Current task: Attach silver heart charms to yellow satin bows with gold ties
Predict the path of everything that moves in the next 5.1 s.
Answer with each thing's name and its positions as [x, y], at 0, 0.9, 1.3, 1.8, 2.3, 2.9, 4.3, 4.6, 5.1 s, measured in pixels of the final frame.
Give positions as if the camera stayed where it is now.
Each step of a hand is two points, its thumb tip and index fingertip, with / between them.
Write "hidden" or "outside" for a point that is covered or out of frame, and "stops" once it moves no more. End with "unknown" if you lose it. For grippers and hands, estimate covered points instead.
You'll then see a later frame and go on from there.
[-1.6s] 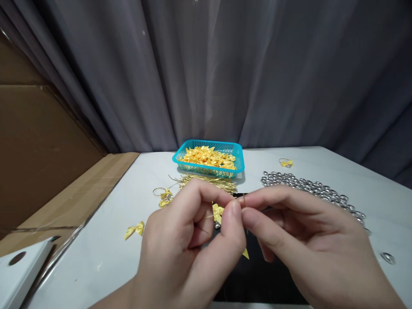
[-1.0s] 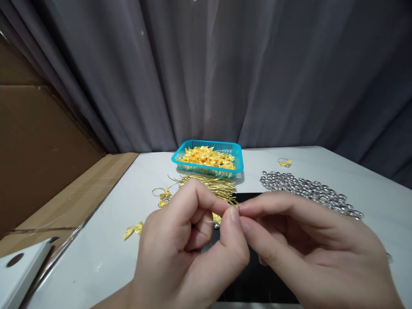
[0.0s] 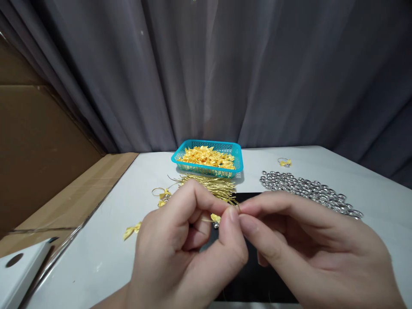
thin gold tie: [237, 207] [234, 208] [235, 209] [236, 208] [237, 208] [236, 208] [237, 205] [238, 204] [243, 220]
left hand: [219, 213]/[221, 232] [217, 217]/[221, 231] [217, 215]/[221, 231] [217, 212]/[226, 227] [215, 215]/[224, 224] [217, 213]/[224, 228] [221, 209]/[230, 220] [224, 207]/[231, 218] [226, 206]/[233, 218]
right hand: [236, 214]/[233, 220] [234, 217]/[234, 224] [233, 217]/[236, 226] [234, 216]/[235, 226] [234, 215]/[236, 223] [236, 216]/[235, 223] [238, 215]/[237, 221] [238, 212]/[238, 219] [248, 210]/[244, 208]

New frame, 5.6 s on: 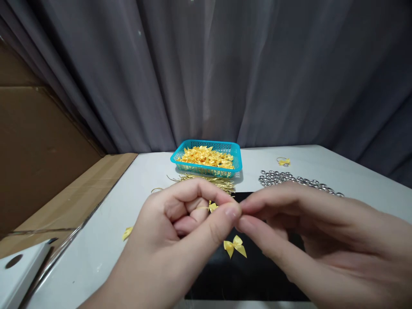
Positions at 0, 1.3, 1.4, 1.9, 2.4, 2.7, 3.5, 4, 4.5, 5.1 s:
thin gold tie: [240, 211] [245, 216] [246, 220] [251, 225] [239, 210] [237, 204] [229, 186] [231, 177] [245, 167] [249, 167]
left hand: [230, 203]/[232, 220] [233, 206]/[235, 214] [238, 208]/[236, 217] [251, 214]/[242, 231] [240, 196]/[233, 215] [238, 196]/[226, 214] [232, 182]/[226, 202] [219, 176]/[217, 189] [218, 179]/[209, 194] [216, 181]/[200, 197]
right hand: [240, 215]/[242, 214] [247, 209]/[246, 203] [250, 210]/[249, 202] [246, 207]/[257, 228] [238, 206]/[234, 203] [241, 198]/[239, 207] [235, 186]/[233, 199] [245, 168]/[244, 180] [272, 148]/[268, 154] [283, 144]/[281, 150]

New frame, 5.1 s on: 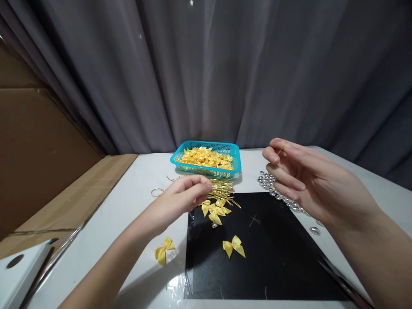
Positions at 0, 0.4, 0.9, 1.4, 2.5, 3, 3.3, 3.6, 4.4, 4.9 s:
thin gold tie: [246, 168] [243, 169] [218, 194] [217, 201] [214, 206] [214, 216] [222, 222] [232, 195] [226, 185] [223, 186]
left hand: [214, 182]/[198, 197] [215, 182]/[203, 200] [218, 189]/[212, 200] [216, 191]/[213, 203] [213, 200]/[206, 204] [213, 204]/[204, 207] [217, 189]/[216, 203] [241, 200]/[243, 223] [220, 190]/[211, 210] [215, 190]/[207, 208]
right hand: [279, 146]/[276, 152] [277, 145]/[279, 157] [252, 166]/[255, 166] [231, 188]/[221, 180] [232, 218]/[215, 210] [231, 230]/[212, 219] [235, 207]/[219, 205] [238, 189]/[230, 191] [233, 182]/[237, 184] [232, 178]/[232, 183]

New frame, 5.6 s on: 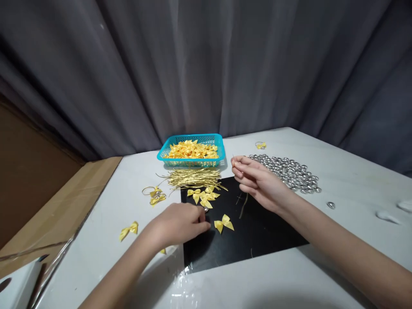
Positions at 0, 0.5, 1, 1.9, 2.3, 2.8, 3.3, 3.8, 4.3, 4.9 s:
thin gold tie: [245, 197] [262, 208] [263, 207] [252, 211] [249, 209] [248, 208] [245, 208] [244, 207] [235, 209] [235, 207]
yellow satin bow: [223, 224] [225, 223] [224, 214] [246, 226] [233, 219] [228, 217] [222, 213] stops
left hand: [214, 223]/[207, 230] [226, 222]/[224, 224] [230, 212]/[226, 212] [252, 224]/[254, 235] [238, 225]/[238, 229] [232, 224]/[234, 227] [223, 220]/[227, 222] [226, 205]/[224, 210] [220, 194]/[216, 201] [219, 190]/[216, 181]
right hand: [232, 163]/[236, 165] [248, 174]/[251, 177] [250, 173]/[252, 176] [247, 179]/[255, 183] [251, 177]/[259, 178] [253, 175]/[262, 176] [252, 177]/[261, 177] [249, 178]/[257, 180] [240, 186]/[240, 188] [236, 199]/[246, 204]

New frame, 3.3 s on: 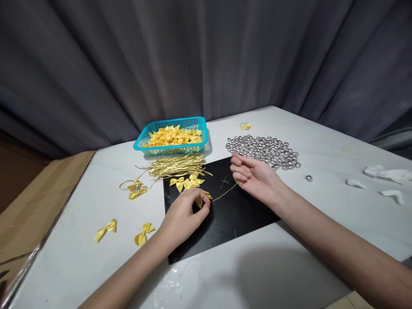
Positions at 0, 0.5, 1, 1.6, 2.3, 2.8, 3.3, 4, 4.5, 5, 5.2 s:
thin gold tie: [227, 191] [226, 189] [217, 193] [217, 190] [204, 198] [208, 192] [214, 189] [211, 187] [212, 192] [210, 189] [213, 198]
left hand: [205, 205]/[209, 207] [205, 190]/[204, 196] [198, 180]/[194, 188] [195, 175]/[194, 166] [204, 184]/[196, 167] [215, 192]/[213, 192] [211, 195]/[209, 202] [206, 190]/[217, 197] [209, 192]/[212, 186] [196, 187]/[202, 190] [190, 182]/[195, 181]
right hand: [234, 158]/[243, 157] [231, 160]/[238, 161] [222, 169]/[221, 171] [218, 183]/[228, 187] [196, 204]/[200, 206] [207, 186]/[205, 187] [217, 180]/[219, 184] [216, 183]/[216, 189] [218, 191]/[214, 196] stops

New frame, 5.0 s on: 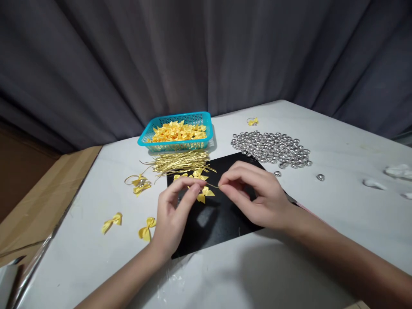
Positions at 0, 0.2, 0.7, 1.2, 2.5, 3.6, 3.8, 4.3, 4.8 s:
thin gold tie: [214, 186] [217, 196] [215, 189] [210, 198] [213, 198] [212, 199] [219, 211] [212, 209] [213, 199]
left hand: [199, 184]/[206, 187] [193, 178]/[199, 178] [214, 191]/[214, 192] [210, 189]/[211, 189] [212, 193]/[213, 193] [213, 199]/[215, 204] [219, 204]/[220, 207] [213, 200]/[214, 211] [216, 199]/[215, 209]
right hand: [222, 185]/[221, 190] [222, 185]/[220, 190] [221, 185]/[219, 190] [219, 195]/[212, 198] [222, 197]/[215, 195] [210, 196]/[216, 197] [211, 202]/[217, 197] [215, 186]/[222, 198] [223, 199]/[216, 203]

